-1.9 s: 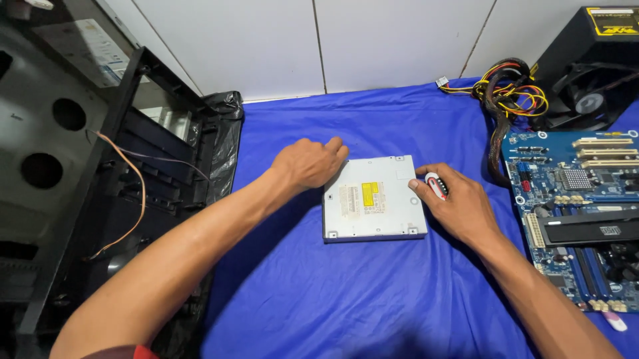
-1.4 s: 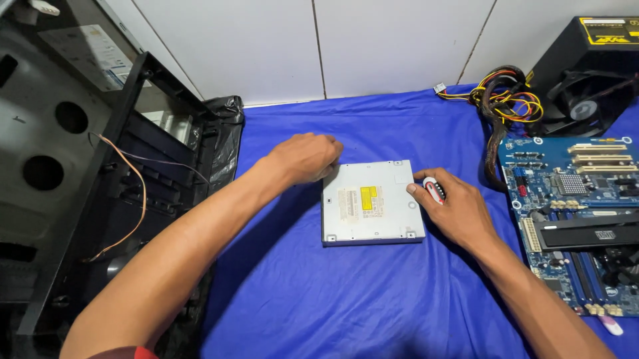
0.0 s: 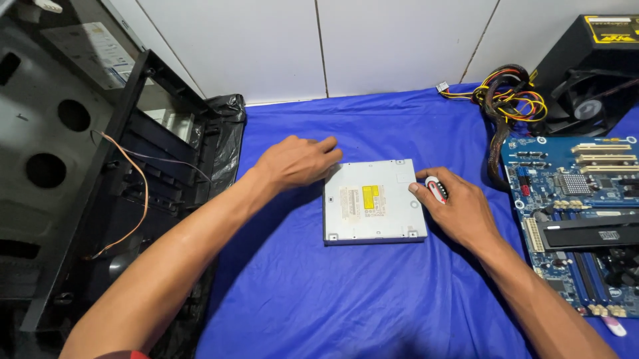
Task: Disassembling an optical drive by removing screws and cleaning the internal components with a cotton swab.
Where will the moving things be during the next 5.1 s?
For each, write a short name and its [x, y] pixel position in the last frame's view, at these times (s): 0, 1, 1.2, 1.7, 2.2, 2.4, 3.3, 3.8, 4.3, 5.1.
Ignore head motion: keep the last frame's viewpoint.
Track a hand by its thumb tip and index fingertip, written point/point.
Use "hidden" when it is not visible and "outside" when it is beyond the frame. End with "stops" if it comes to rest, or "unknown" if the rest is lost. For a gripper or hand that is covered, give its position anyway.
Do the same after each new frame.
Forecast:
red and white screwdriver: [437, 190] [436, 191] [437, 191] [437, 190] [437, 190] [437, 191] [437, 190] [436, 190] [434, 197] [440, 206]
left hand: [328, 167]/[334, 158] [329, 164]/[333, 158] [328, 169]/[335, 158] [329, 167]/[330, 155] [330, 167]/[335, 156] [332, 169]/[338, 156] [292, 175]/[286, 177] [294, 192]/[298, 184] [294, 186]/[293, 182] [324, 209]/[324, 185]
right hand: [413, 188]/[417, 174] [413, 188]/[416, 175] [413, 188]/[417, 175] [413, 188]/[417, 175] [412, 187]/[417, 174] [412, 187]/[417, 174] [413, 187]/[416, 175] [414, 190]/[416, 177] [416, 194]/[416, 182] [418, 202]/[420, 184]

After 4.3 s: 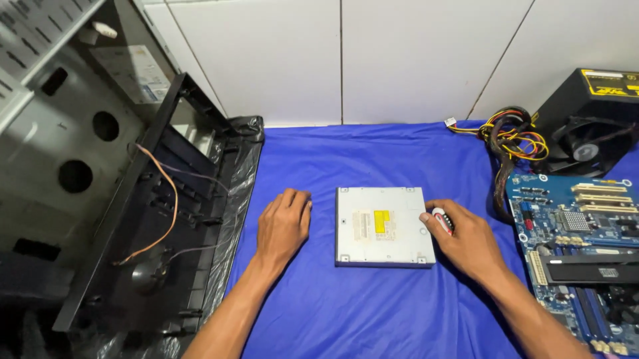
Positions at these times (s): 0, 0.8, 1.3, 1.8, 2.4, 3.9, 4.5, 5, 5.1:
silver metal drive cover: [383, 225] [387, 223] [387, 216] [386, 206] [264, 167] [207, 166] [210, 180] stops
red and white screwdriver: [443, 221] [449, 230] [453, 224] [460, 236] [463, 223] [456, 227] [455, 229] [443, 249] [443, 249]
black computer case front panel: [162, 209] [162, 209] [162, 209] [162, 209] [162, 209] [154, 214] [174, 219] stops
left hand: [310, 203]/[309, 199] [340, 227]/[341, 204] [338, 223]/[339, 202] [348, 239]/[353, 205] [259, 185]/[259, 191] [208, 183]/[174, 154] [288, 217]/[262, 197] [339, 231]/[334, 208] [339, 232]/[337, 210]
right hand: [426, 218]/[426, 206] [429, 225]/[430, 208] [430, 222]/[431, 200] [439, 230]/[428, 201] [442, 216]/[444, 197] [438, 224]/[439, 201] [438, 227]/[441, 198] [457, 222]/[466, 203] [512, 230]/[528, 224]

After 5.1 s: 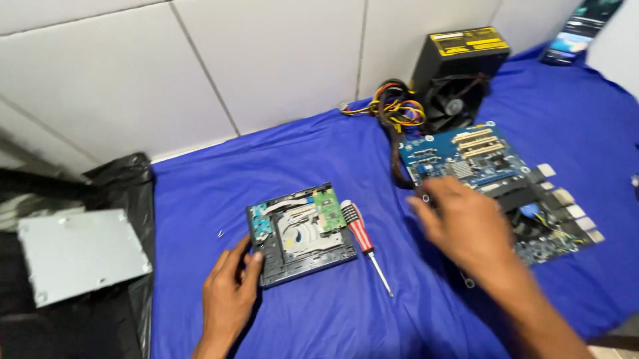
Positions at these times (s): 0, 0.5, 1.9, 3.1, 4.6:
blue motherboard with fan: [489, 187] [489, 187] [436, 196] [253, 108] [249, 109]
black plastic bay cover strip: [519, 198] [519, 198] [425, 187] [241, 140] [187, 203]
left hand: [258, 258]/[252, 235] [379, 268]/[384, 256] [372, 213]/[354, 206] [230, 153]/[207, 125] [256, 230]/[247, 213]
right hand: [411, 202]/[423, 192] [507, 295]/[511, 286] [514, 223]/[503, 205] [316, 159]/[326, 121] [358, 240]/[347, 201]

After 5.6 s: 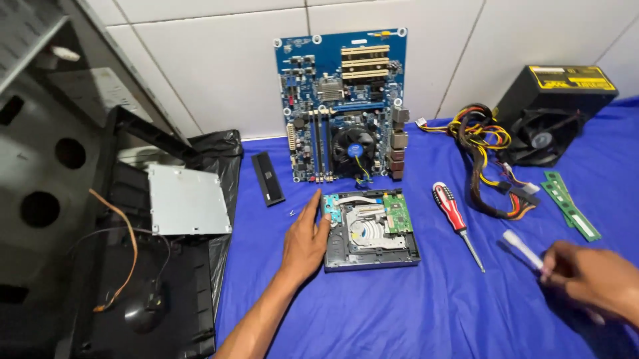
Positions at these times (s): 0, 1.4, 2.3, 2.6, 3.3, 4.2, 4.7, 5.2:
optical drive body: [368, 229] [377, 243] stops
pink and white toothbrush: [544, 267] [440, 216] [440, 200] [440, 200] [447, 204] [446, 200] [443, 197] [436, 202]
left hand: [327, 218]/[319, 191] [325, 232]/[331, 207] stops
right hand: [549, 275]/[548, 271] [433, 216]/[442, 216] [438, 203]/[455, 206] [440, 205]/[452, 204] [458, 199]/[466, 204] [450, 201]/[459, 204] [445, 203]/[451, 201] [441, 206]/[447, 204]

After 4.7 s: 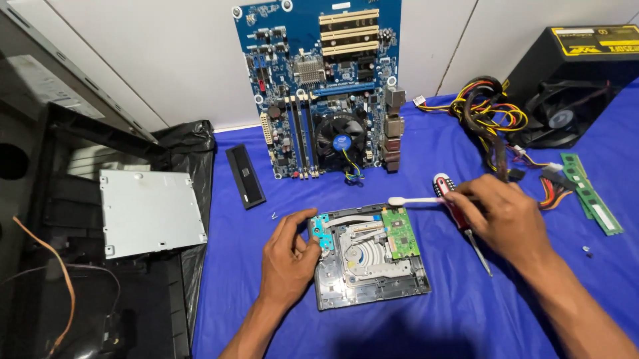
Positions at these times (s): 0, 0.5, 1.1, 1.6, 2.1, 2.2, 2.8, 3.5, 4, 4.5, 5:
pink and white toothbrush: [444, 199] [436, 206] [429, 211] [430, 207] [438, 202] [431, 211] [445, 196] [437, 204] [436, 209] [431, 211] [373, 230]
left hand: [310, 242]/[316, 214] [310, 242]/[316, 214] [311, 241]/[317, 214] [311, 241]/[317, 214] [311, 241]/[317, 213] [312, 241]/[317, 213] [311, 242]/[318, 214] [311, 241]/[317, 214] [311, 242]/[317, 215] [311, 243]/[317, 215] [299, 229]/[313, 213]
right hand: [447, 203]/[453, 200] [442, 207]/[449, 204] [436, 211]/[445, 208] [433, 210]/[446, 205] [444, 205]/[453, 204] [440, 209]/[449, 205] [450, 200]/[458, 197] [446, 204]/[453, 201] [445, 206]/[451, 203] [444, 207]/[450, 205] [401, 247]/[380, 237]

